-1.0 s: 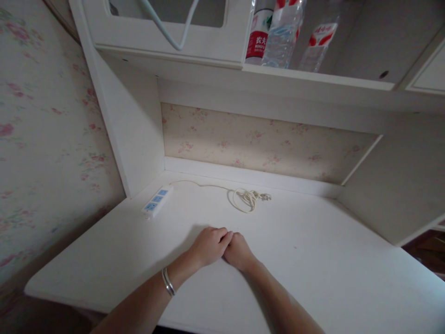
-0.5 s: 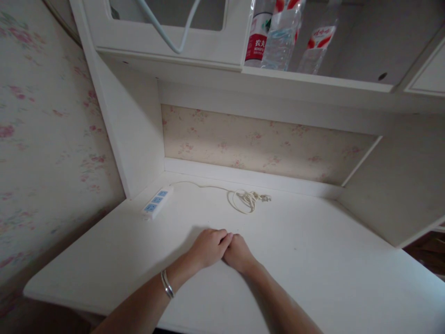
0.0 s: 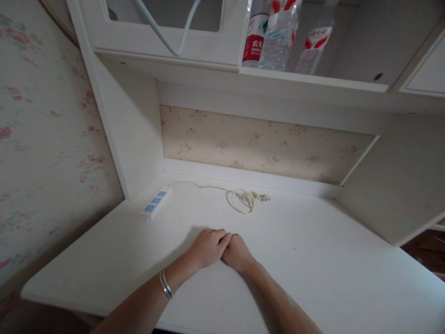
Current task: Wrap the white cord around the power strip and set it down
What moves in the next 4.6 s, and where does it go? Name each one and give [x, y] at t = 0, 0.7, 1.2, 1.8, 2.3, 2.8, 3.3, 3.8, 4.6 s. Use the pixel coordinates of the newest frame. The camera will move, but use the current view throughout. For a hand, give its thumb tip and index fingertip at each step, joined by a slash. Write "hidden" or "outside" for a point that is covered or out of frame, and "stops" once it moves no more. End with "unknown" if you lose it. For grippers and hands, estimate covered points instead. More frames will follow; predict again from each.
left hand: [230, 235]/[226, 246] [230, 235]/[226, 246] [230, 235]/[226, 246] [231, 235]/[226, 247] [230, 235]/[225, 246] [230, 235]/[225, 246] [231, 235]/[226, 246] [231, 235]/[226, 246] [218, 233]/[205, 237]

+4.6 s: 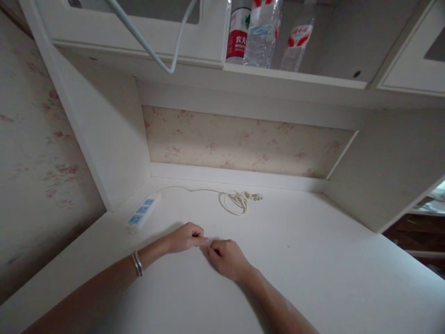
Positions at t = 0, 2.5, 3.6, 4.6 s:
white cord with plug: [238, 199] hidden [204, 228] [207, 238]
left hand: [211, 240]/[197, 246] [221, 242]/[215, 254] [206, 218]/[207, 210] [209, 224]/[216, 216]

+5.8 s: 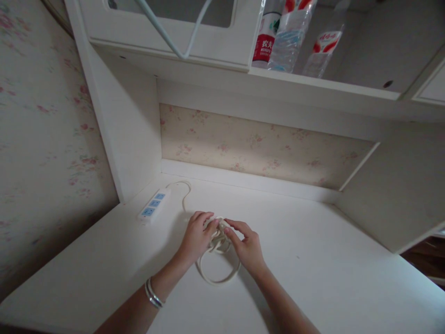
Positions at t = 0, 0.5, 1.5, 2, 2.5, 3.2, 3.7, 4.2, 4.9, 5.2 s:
left hand: [216, 220]/[216, 215] [222, 226]/[221, 223] [222, 232]/[223, 226] [221, 237]/[219, 234] [219, 230]/[219, 230] [221, 232]/[222, 226] [222, 232]/[222, 229] [220, 230]/[222, 232] [219, 232]/[223, 231] [220, 234]/[225, 232]
right hand: [228, 230]/[225, 221] [225, 233]/[223, 227] [222, 240]/[217, 227] [222, 245]/[218, 231] [221, 238]/[220, 228] [225, 234]/[223, 228] [226, 232]/[225, 229] [229, 231]/[226, 229] [231, 233]/[225, 229] [239, 229]/[231, 219]

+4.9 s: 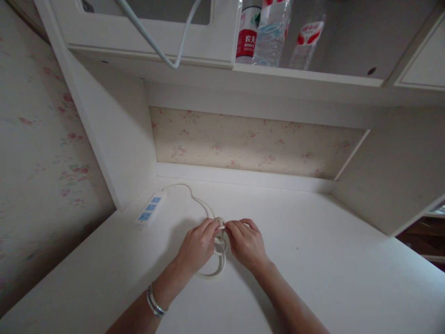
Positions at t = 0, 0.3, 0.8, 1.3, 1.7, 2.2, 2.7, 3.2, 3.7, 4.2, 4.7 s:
white cord with plug: [220, 243] [219, 243] [220, 243] [227, 229] [230, 233] [228, 235] [227, 237] [222, 227] stops
left hand: [217, 231]/[221, 229] [218, 232]/[224, 230] [218, 234]/[226, 232] [225, 246]/[240, 245] [229, 255]/[238, 259] [228, 250]/[228, 229] [225, 246]/[225, 237] [219, 236]/[218, 227] [216, 237]/[216, 227] [215, 234]/[213, 228] [213, 228]/[215, 229]
right hand: [229, 231]/[223, 227] [237, 226]/[228, 217] [235, 230]/[227, 226] [241, 216]/[236, 211] [245, 214]/[240, 209] [245, 217]/[241, 208] [239, 220]/[235, 215] [235, 222]/[230, 223] [234, 230]/[228, 218] [236, 230]/[228, 222] [239, 219]/[235, 213]

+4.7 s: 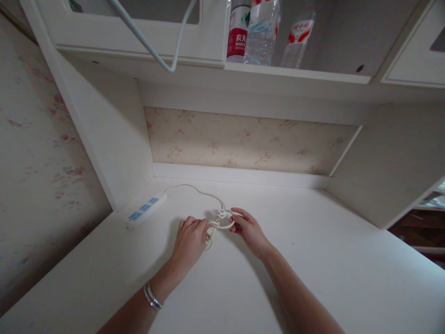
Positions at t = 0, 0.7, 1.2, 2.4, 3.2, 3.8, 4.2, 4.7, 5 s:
white cord with plug: [216, 225] [216, 240] [215, 242] [222, 241] stops
left hand: [209, 226]/[212, 227] [209, 219]/[210, 225] [207, 217]/[209, 223] [216, 229]/[211, 230] unknown
right hand: [234, 217]/[231, 211] [238, 211]/[234, 210] [220, 231]/[221, 209] [226, 227]/[227, 225] [224, 223]/[219, 222] [225, 221]/[221, 229] [224, 223]/[219, 228] [227, 220]/[224, 223] [229, 224]/[226, 211]

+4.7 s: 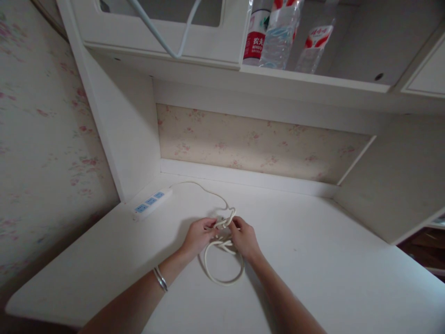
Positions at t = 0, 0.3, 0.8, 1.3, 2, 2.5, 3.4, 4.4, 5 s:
white cord with plug: [223, 242] [223, 242] [230, 248] [230, 246] [233, 248] [228, 244] [228, 240] [228, 247] [225, 244]
left hand: [220, 230]/[220, 222] [220, 232]/[221, 225] [225, 232]/[224, 239] [224, 232]/[223, 240] [228, 241]/[227, 244] [222, 230]/[221, 236] [214, 221]/[215, 234] [225, 231]/[228, 227] [217, 226]/[220, 226]
right hand: [231, 220]/[227, 223] [233, 224]/[230, 211] [238, 223]/[233, 212] [237, 227]/[237, 219] [239, 215]/[238, 221] [244, 211]/[238, 214] [247, 211]/[242, 214] [233, 220]/[228, 217] [240, 215]/[238, 213]

